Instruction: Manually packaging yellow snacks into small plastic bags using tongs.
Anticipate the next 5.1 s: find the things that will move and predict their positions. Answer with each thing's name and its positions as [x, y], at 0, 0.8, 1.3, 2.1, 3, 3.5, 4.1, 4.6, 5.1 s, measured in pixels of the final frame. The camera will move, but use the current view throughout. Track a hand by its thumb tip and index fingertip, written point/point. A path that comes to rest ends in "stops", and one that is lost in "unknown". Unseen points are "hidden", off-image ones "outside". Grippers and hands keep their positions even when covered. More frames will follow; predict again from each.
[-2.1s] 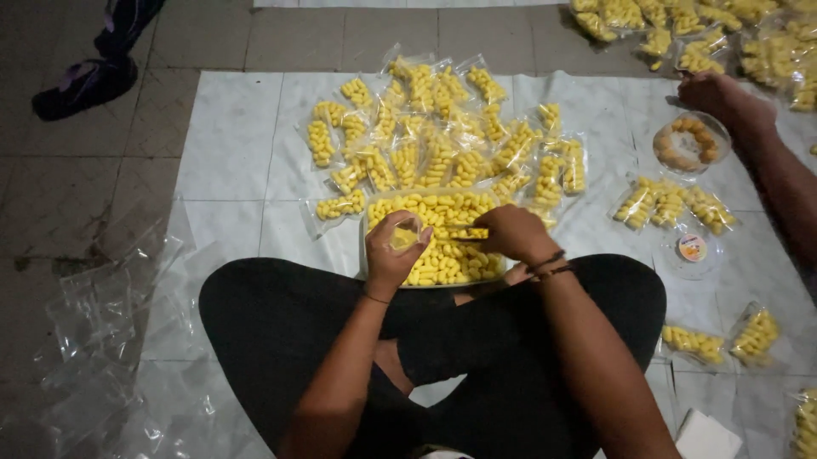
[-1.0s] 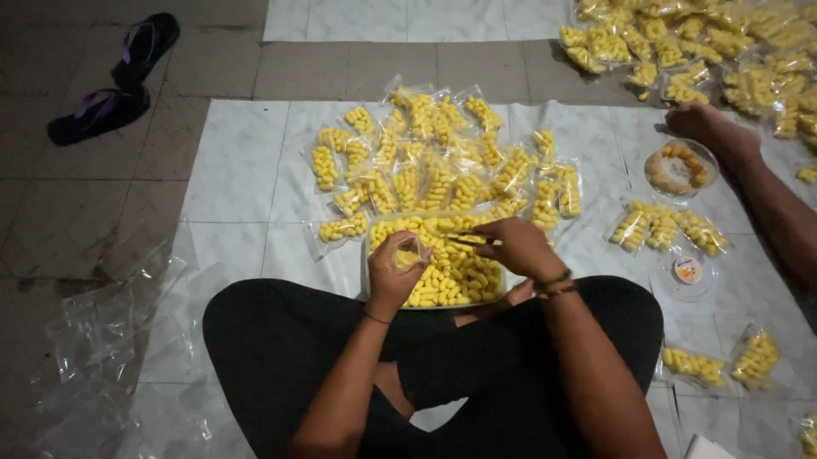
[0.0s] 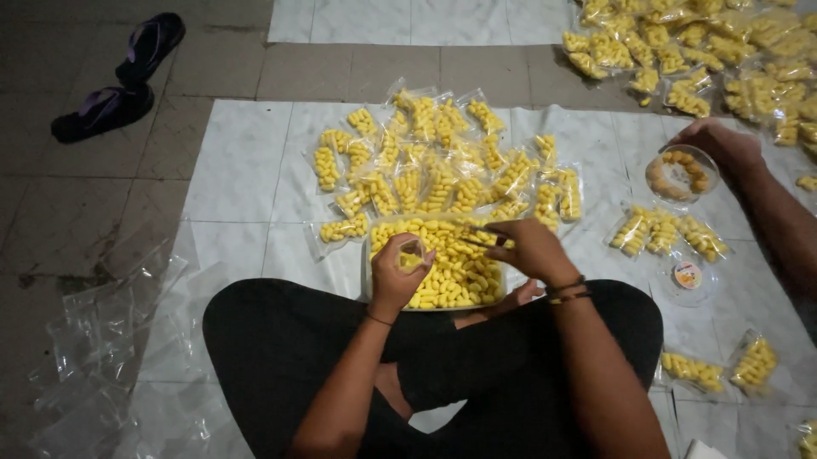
metal tongs: [485, 237] [451, 248] [454, 253] [490, 235] [484, 236] [462, 243] [455, 245] [466, 232] [472, 250]
left hand: [434, 252]/[419, 239] [434, 252]/[421, 243] [438, 254]/[425, 245] [442, 257]/[428, 247] [444, 259]/[428, 242] [431, 251]/[419, 242] [443, 257]/[433, 249] [439, 258]/[423, 248] [436, 259]/[424, 238]
right hand: [485, 254]/[483, 228] [462, 261]/[460, 245] [463, 266]/[464, 258] [492, 254]/[487, 230] [488, 263]/[480, 228] [474, 258]/[470, 236] [462, 257]/[460, 242] [476, 245]/[475, 230] [485, 268]/[472, 239]

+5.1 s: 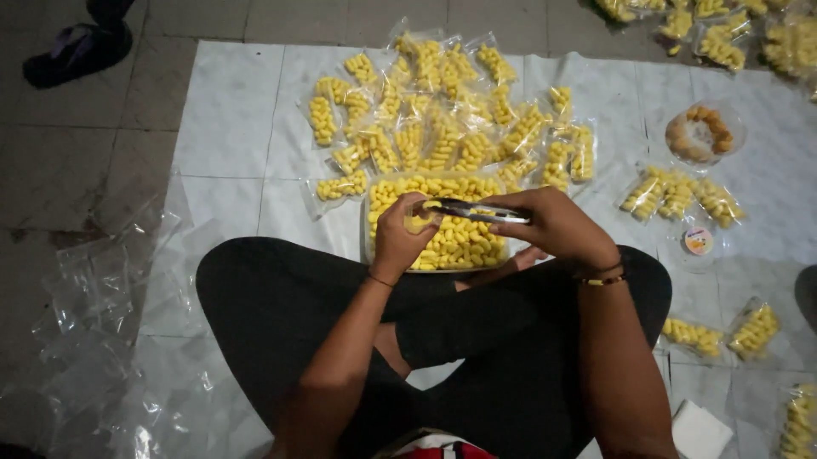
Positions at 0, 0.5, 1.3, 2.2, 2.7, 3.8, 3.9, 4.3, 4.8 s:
metal tongs: [477, 212] [490, 183] [477, 196] [470, 209] [497, 193] [489, 196] [486, 197] [483, 202] [483, 195]
right hand: [490, 231]/[478, 200] [491, 205]/[495, 180] [484, 213]/[487, 201] [481, 236]/[472, 199] [500, 211]/[508, 193] [498, 212]/[500, 192] [495, 214]/[496, 193] [491, 218]/[494, 199] [490, 216]/[485, 185]

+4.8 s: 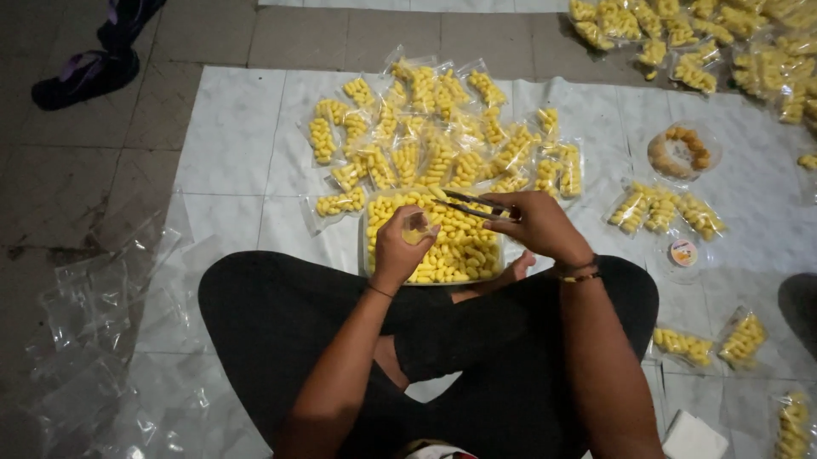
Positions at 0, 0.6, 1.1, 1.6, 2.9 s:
metal tongs: [476, 207] [460, 220] [500, 203] [469, 210] [501, 200]
right hand: [483, 226]/[477, 197] [474, 240]/[462, 205] [504, 221]/[510, 199] [476, 226]/[477, 209] [504, 218]/[512, 199]

